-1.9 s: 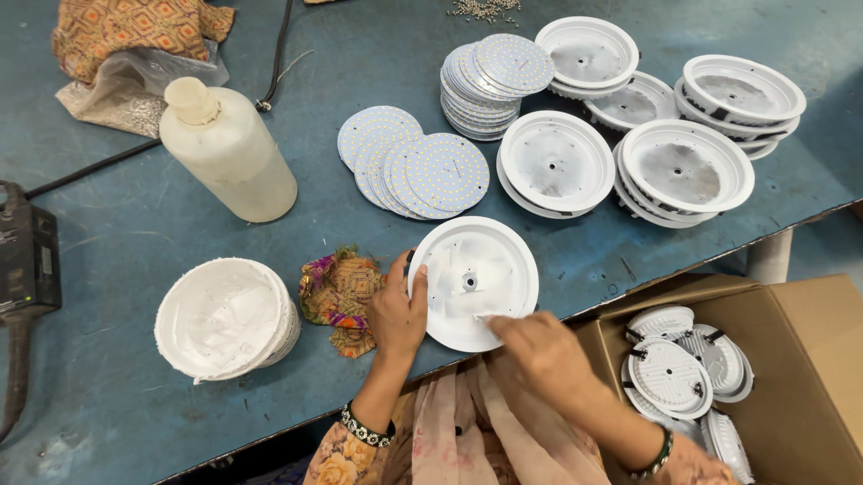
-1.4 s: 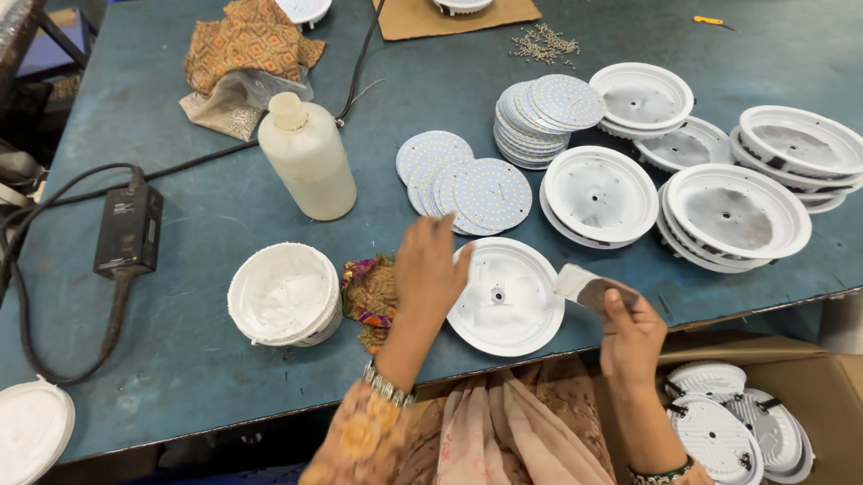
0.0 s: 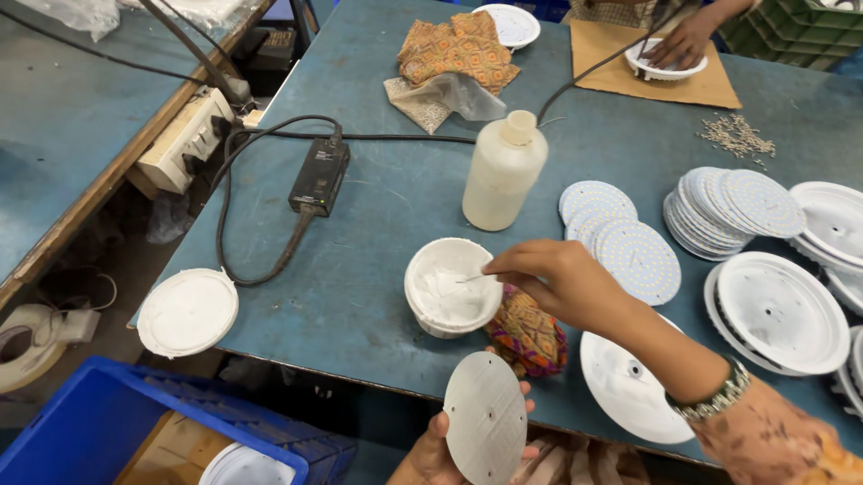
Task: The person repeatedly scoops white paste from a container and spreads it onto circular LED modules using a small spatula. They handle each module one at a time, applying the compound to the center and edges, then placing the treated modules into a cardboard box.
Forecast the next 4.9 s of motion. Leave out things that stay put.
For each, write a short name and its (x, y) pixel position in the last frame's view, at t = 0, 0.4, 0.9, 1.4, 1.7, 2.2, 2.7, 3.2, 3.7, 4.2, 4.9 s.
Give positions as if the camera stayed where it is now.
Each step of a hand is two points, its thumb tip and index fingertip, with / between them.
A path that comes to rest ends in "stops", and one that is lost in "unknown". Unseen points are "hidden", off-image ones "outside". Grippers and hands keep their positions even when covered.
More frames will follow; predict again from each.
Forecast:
small metal spatula: (477, 276) (471, 273) (464, 269) (484, 286) (513, 344) (570, 386) (607, 408) (606, 426) (680, 424) (661, 411) (675, 405)
round LED board: (485, 418) (455, 383) (464, 382) (478, 396) (502, 396) (560, 410) (584, 413) (568, 390) (608, 393) (654, 426) (659, 423)
left hand: (442, 415)/(499, 369) (418, 382)/(477, 348) (417, 382)/(480, 348) (422, 380)/(495, 351) (429, 383)/(518, 354) (487, 385)/(575, 367) (519, 378)/(578, 350) (524, 364)/(560, 340) (553, 360)/(592, 325) (638, 450)/(629, 347) (647, 458)/(630, 346)
right hand: (509, 280)/(491, 266) (426, 277)/(413, 274) (493, 264)/(475, 259) (525, 273)/(511, 272) (559, 357)/(539, 343) (597, 423)/(581, 401) (622, 451)/(618, 426) (616, 472)/(617, 445) (715, 434)/(694, 412) (680, 446)/(685, 422) (691, 422)/(698, 402)

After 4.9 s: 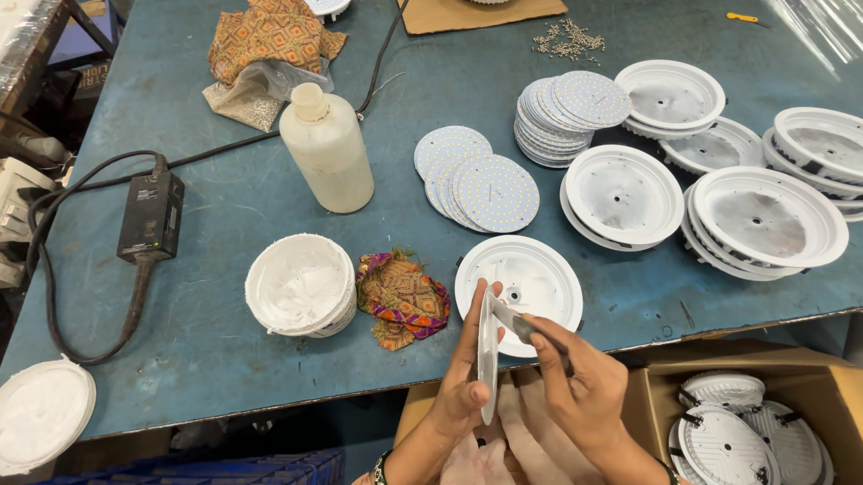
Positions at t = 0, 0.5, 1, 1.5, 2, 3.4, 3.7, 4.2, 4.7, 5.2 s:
small metal spatula: (520, 326) (484, 335) (475, 351) (464, 377) (506, 390) (494, 400) (502, 309) (494, 367) (511, 302) (517, 376)
round LED board: (488, 354) (479, 347) (470, 339) (465, 338) (462, 338) (461, 344) (475, 357) (459, 343) (479, 349) (483, 340)
left hand: (471, 395)/(481, 283) (458, 367)/(472, 279) (436, 343)/(458, 277) (414, 319)/(455, 278) (398, 314)/(454, 272) (406, 334)/(450, 272) (417, 350)/(471, 280) (415, 336)/(446, 275) (431, 338)/(476, 277) (441, 324)/(479, 273)
right hand: (537, 336)/(538, 315) (512, 362)/(506, 339) (501, 381)/(497, 361) (492, 409)/(488, 397) (545, 411)/(535, 405) (529, 418)/(523, 409) (549, 328)/(534, 314) (529, 390)/(516, 372) (560, 323)/(545, 308) (552, 396)/(544, 389)

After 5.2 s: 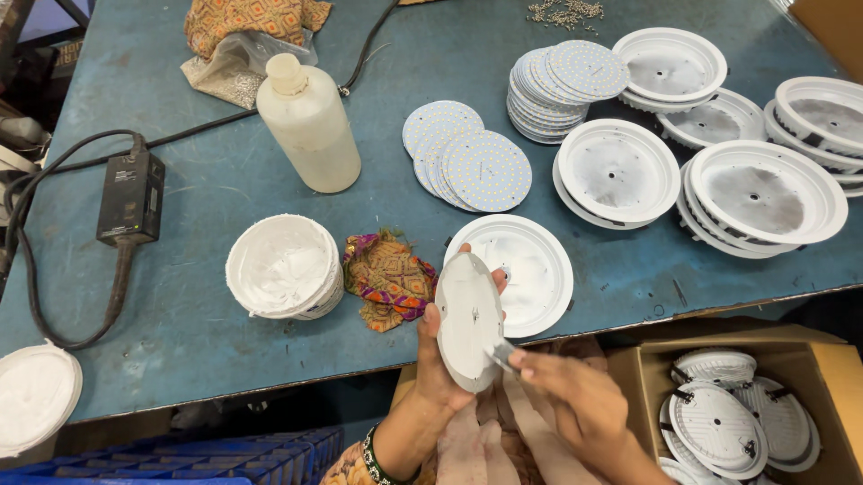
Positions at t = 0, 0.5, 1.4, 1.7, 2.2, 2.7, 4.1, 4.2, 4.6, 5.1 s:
small metal spatula: (504, 356) (486, 354) (482, 383) (476, 376) (493, 353) (501, 372) (662, 329) (670, 330) (634, 317) (631, 320)
round LED board: (469, 321) (461, 309) (426, 311) (422, 312) (452, 319) (443, 318) (505, 268) (506, 269) (554, 260) (554, 260)
white round lamp housing: (508, 275) (508, 275) (508, 275) (508, 275) (508, 275) (508, 275) (503, 272) (503, 272) (554, 261) (554, 261)
left hand: (424, 305)/(465, 252) (430, 311)/(435, 250) (360, 300)/(407, 253) (361, 314)/(405, 262) (383, 284)/(458, 255) (369, 295)/(430, 260) (550, 305)/(545, 223) (548, 309)/(540, 231) outside/(485, 346) outside/(466, 385)
right hand: (540, 375)/(532, 369) (525, 367)/(516, 353) (516, 393)/(511, 390) (516, 401)/(510, 394) (530, 367)/(523, 362) (541, 398)/(531, 390) (688, 339)/(688, 329) (695, 343)/(696, 331) (665, 330)/(664, 317) (658, 332)/(655, 318)

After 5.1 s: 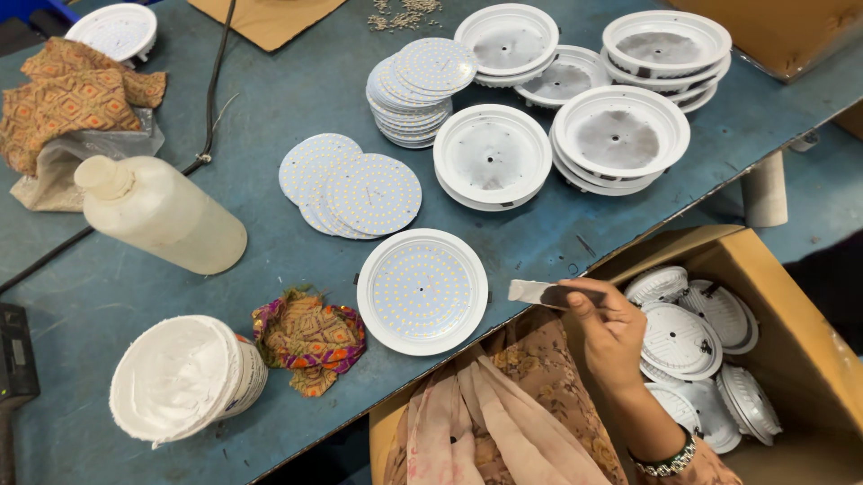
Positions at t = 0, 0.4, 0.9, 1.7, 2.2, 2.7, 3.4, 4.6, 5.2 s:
small metal spatula: (546, 294) (539, 294) (552, 219) (542, 228) (539, 223) (537, 199) (131, 414) (402, 249) (380, 278)
round LED board: (422, 290) (422, 290) (421, 300) (295, 82) (285, 87) stops
white round lamp housing: (422, 291) (422, 291) (421, 302) (295, 82) (286, 88) stops
white round lamp housing: (492, 152) (492, 152) (492, 152) (492, 152) (479, 151) (395, 304) stops
left hand: outside/(343, 484) outside/(366, 453) (423, 361)/(436, 341) (325, 95)/(325, 89) (473, 200)/(481, 190) (398, 367)/(403, 352) (236, 431)/(111, 474) (338, 398)/(317, 380) (353, 295)/(354, 280)
right hand: (571, 297)/(565, 283) (564, 297)/(557, 285) (568, 220)/(562, 213) (561, 218)/(554, 213) (557, 214)/(547, 209) (559, 197)/(553, 192) (141, 415)/(132, 405) (411, 245)/(401, 236) (410, 288)/(383, 276)

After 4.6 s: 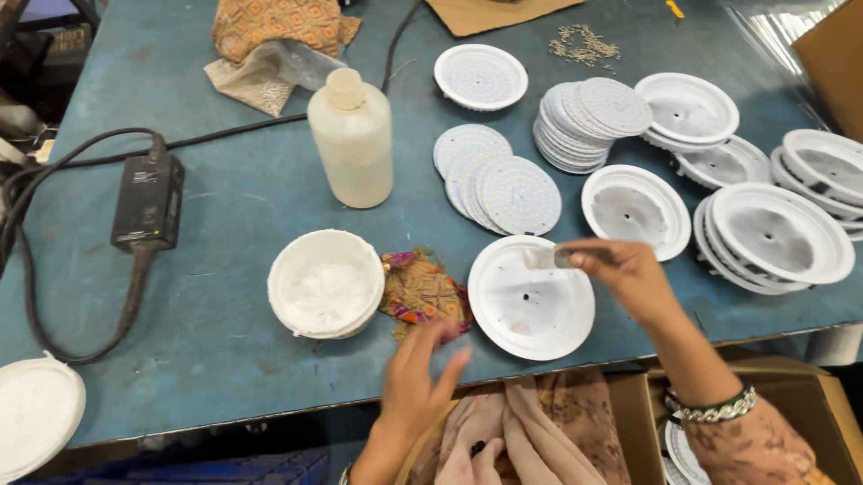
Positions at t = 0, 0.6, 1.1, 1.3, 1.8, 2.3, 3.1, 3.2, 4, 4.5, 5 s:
small metal spatula: (560, 257) (521, 274) (540, 303) (539, 270) (522, 275) (510, 307) (548, 290) (539, 272) (413, 301) (337, 319) (387, 266)
white round lamp housing: (530, 296) (535, 302) (537, 299) (537, 299) (535, 298) (536, 302) (541, 312) (539, 312) (526, 310) stops
left hand: (459, 357)/(446, 334) (493, 278)/(492, 265) (490, 275)/(487, 260) (491, 278)/(489, 262) (486, 274)/(490, 262) (484, 275)/(490, 264) (489, 296)/(478, 274) (479, 322)/(470, 298) (351, 342)/(288, 332) stops
right hand: (573, 258)/(561, 246) (543, 294)/(526, 273) (583, 323)/(552, 301) (565, 285)/(547, 266) (546, 288)/(528, 270) (542, 330)/(511, 311) (590, 302)/(569, 285) (568, 284)/(549, 266) (360, 297)/(346, 304) (359, 312)/(339, 309) (402, 262)/(389, 259)

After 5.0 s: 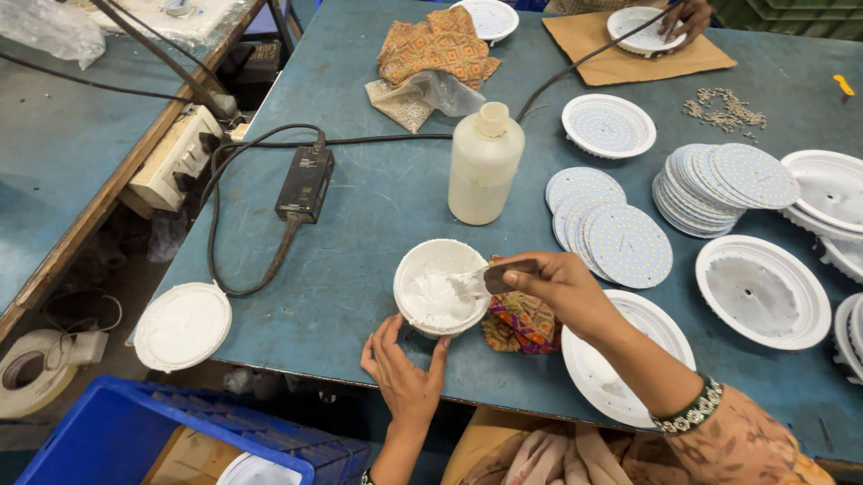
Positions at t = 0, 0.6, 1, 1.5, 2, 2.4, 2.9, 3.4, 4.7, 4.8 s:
small metal spatula: (495, 279) (667, 286) (671, 349) (641, 353) (633, 323) (645, 361) (641, 352) (635, 396) (670, 352) (665, 366)
left hand: (447, 339)/(399, 316) (493, 390)/(480, 369) (598, 305)/(579, 303) (580, 307)/(580, 301) (581, 310)/(582, 304) (584, 312)/(583, 308) (584, 320)/(579, 312) (584, 315)/(579, 309) (599, 306)/(597, 298) (598, 306)/(596, 298)
right hand: (510, 278)/(497, 272) (695, 289)/(676, 274) (689, 372)/(680, 349) (661, 401)/(638, 360) (666, 347)/(640, 322) (681, 388)/(651, 364) (687, 382)/(655, 353) (641, 437)/(640, 398) (686, 391)/(669, 358) (687, 417)/(665, 374)

